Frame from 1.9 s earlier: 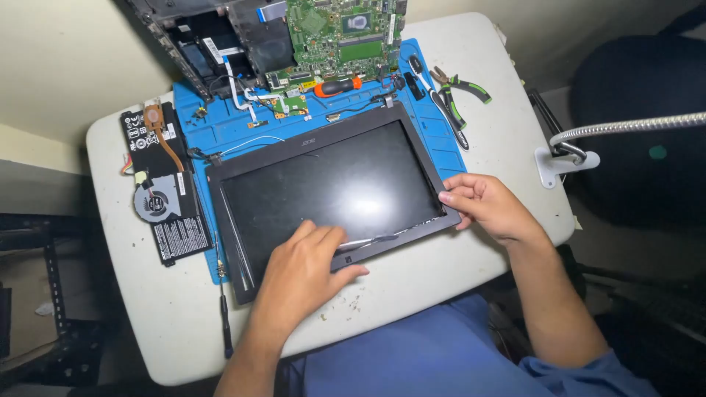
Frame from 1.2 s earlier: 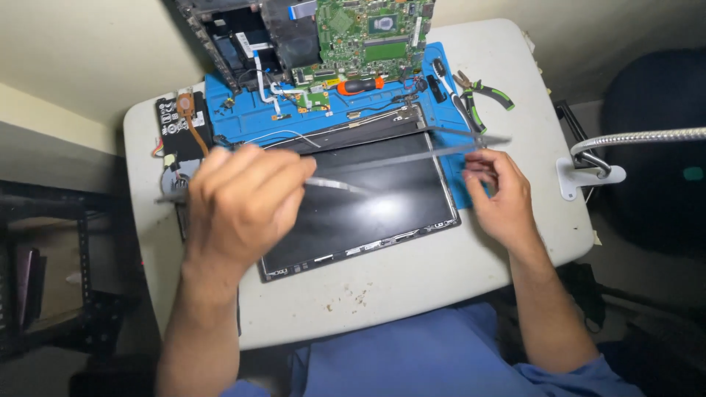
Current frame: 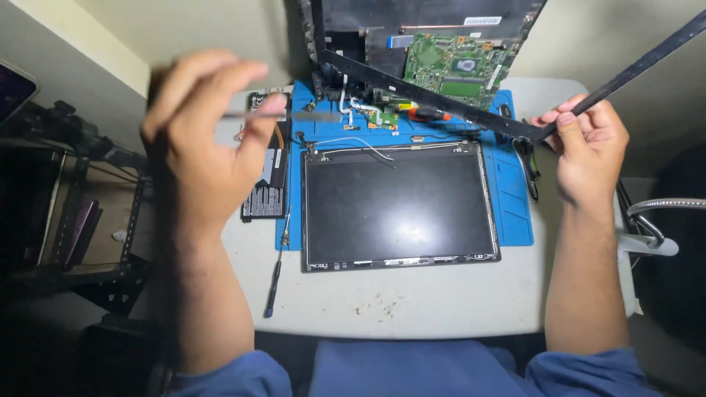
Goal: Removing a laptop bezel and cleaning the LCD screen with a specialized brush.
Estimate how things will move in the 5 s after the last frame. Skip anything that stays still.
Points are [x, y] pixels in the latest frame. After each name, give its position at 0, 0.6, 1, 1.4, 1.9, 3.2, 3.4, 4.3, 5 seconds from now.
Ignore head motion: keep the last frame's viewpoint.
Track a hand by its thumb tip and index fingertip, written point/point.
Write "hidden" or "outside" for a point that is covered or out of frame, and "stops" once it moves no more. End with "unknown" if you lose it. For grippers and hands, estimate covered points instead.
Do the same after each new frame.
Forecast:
black laptop screen bezel: [430, 99] [427, 61] [403, 100] [395, 118] stops
thin metal pry tool: [276, 116] [312, 242] [321, 242] [326, 242] [328, 240] hidden hidden hidden [353, 137]
left hand: [273, 88]/[268, 77] [302, 236]/[308, 228] [310, 238]/[315, 234] [313, 241]/[319, 235] [315, 242]/[320, 235] [360, 137]/[372, 135] [359, 137]/[372, 136] [364, 163]/[369, 148] [288, 275]/[271, 275]
right hand: [562, 109]/[562, 109] [558, 42]/[556, 44] [524, 69]/[522, 69] [498, 89]/[497, 89] [492, 93]/[492, 79] [538, 169]/[530, 169] [526, 169]/[520, 166] [487, 174]/[494, 173] [498, 189]/[483, 176]

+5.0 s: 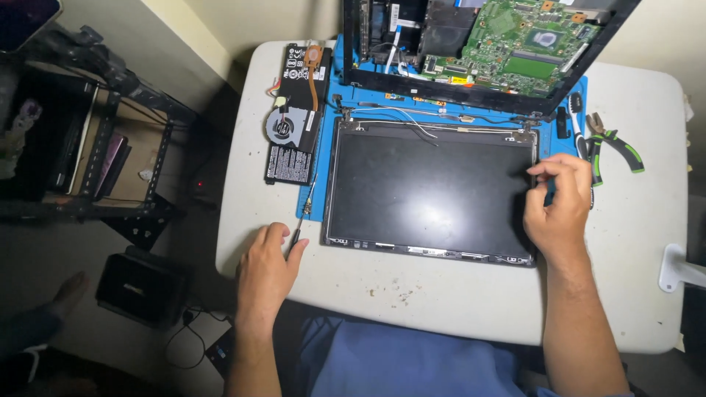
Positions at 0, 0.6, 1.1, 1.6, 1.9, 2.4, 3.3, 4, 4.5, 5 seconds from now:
white and black toothbrush: [581, 143] [581, 143] [584, 144] [584, 143] [601, 144] [438, 196] [417, 192] [402, 192] [489, 212] [520, 157]
left hand: [304, 242]/[287, 240] [388, 313]/[381, 301] unknown
right hand: [550, 188]/[536, 171] [584, 174]/[595, 175] [571, 170]/[589, 164] [579, 169]/[589, 166] [595, 176]/[594, 170] [420, 228]/[423, 223] [489, 145]/[482, 128] [536, 176]/[548, 174] [554, 170]/[559, 164] [556, 194]/[550, 170]

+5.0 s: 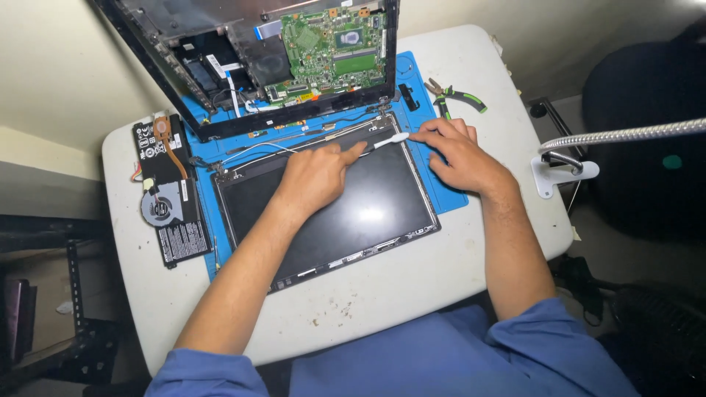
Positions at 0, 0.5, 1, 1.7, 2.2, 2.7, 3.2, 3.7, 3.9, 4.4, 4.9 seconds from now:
white and black toothbrush: [366, 148] [368, 147] [381, 185] [388, 204] [373, 168] [395, 223] [372, 170] [394, 211] [360, 159] [394, 212] [374, 197]
left hand: [339, 158]/[361, 146] [342, 164]/[366, 152] [351, 190]/[376, 181] [358, 207]/[379, 204] [347, 188]/[371, 177] [355, 224]/[392, 213] [345, 193]/[370, 180] [359, 214]/[386, 205] [336, 183]/[360, 169] [350, 219]/[387, 200] [338, 223]/[371, 202]
right hand: [429, 158]/[415, 140] [440, 144]/[417, 129] [423, 145]/[416, 130] [447, 116]/[439, 109] [410, 115]/[408, 109] [415, 117]/[420, 117] [420, 145]/[420, 138] [416, 142]/[421, 139] [431, 116]/[441, 117] [423, 120]/[436, 112] [397, 167]/[408, 134]

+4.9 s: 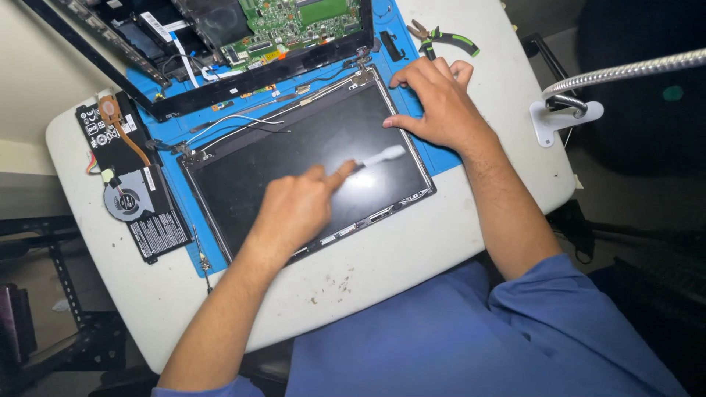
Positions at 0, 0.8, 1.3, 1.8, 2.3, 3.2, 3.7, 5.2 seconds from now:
white and black toothbrush: [359, 165] [366, 179] [398, 249] [324, 202] [304, 251] [259, 229] [213, 211] [226, 200]
left hand: [322, 199]/[356, 171] [330, 218]/[368, 184] [347, 255]/[392, 228] [300, 244]/[331, 206] [258, 287]/[297, 246] [236, 265]/[250, 228] [223, 255]/[218, 214] [216, 241]/[214, 200]
right hand: [381, 129]/[391, 90] [378, 127]/[394, 94] [379, 126]/[393, 96] [380, 125]/[394, 96] [381, 124]/[395, 95] [348, 180]/[341, 146] [342, 195]/[321, 144] [368, 145]/[407, 142]

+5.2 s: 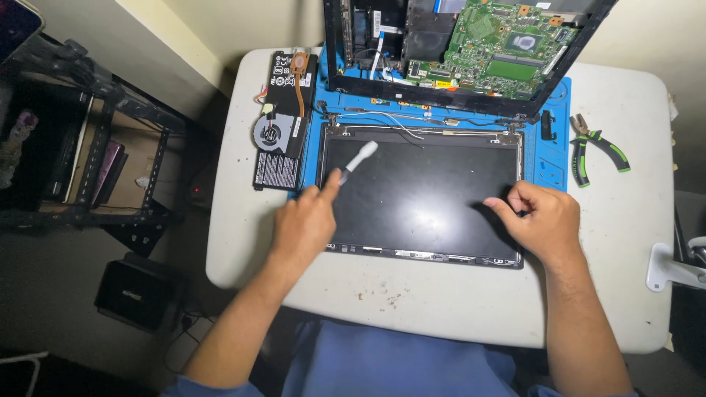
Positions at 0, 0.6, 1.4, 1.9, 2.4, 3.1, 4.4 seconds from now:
white and black toothbrush: [343, 175] [377, 189] [301, 198] [313, 168] [320, 181] [305, 251] [283, 238]
left hand: [317, 202]/[334, 170] [343, 204]/[365, 181] [291, 233]/[313, 206] [288, 204]/[306, 169] [301, 211]/[311, 172] [292, 293]/[296, 249] [266, 248]/[275, 233]
right hand: [488, 196]/[526, 212] [488, 196]/[523, 212] [497, 190]/[531, 213] [496, 191]/[526, 213] [488, 192]/[517, 214] [475, 202]/[513, 217] [474, 210]/[518, 219]

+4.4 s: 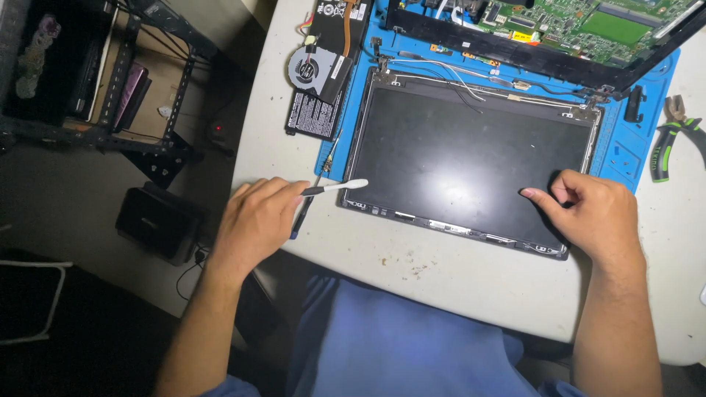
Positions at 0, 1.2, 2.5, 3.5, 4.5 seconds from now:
white and black toothbrush: [314, 191] [314, 189] [347, 200] [329, 126] [387, 102]
left hand: [295, 198]/[306, 184] [315, 192]/[312, 188] [338, 198]/[332, 195] [323, 126]/[308, 138] [389, 109]/[370, 122]

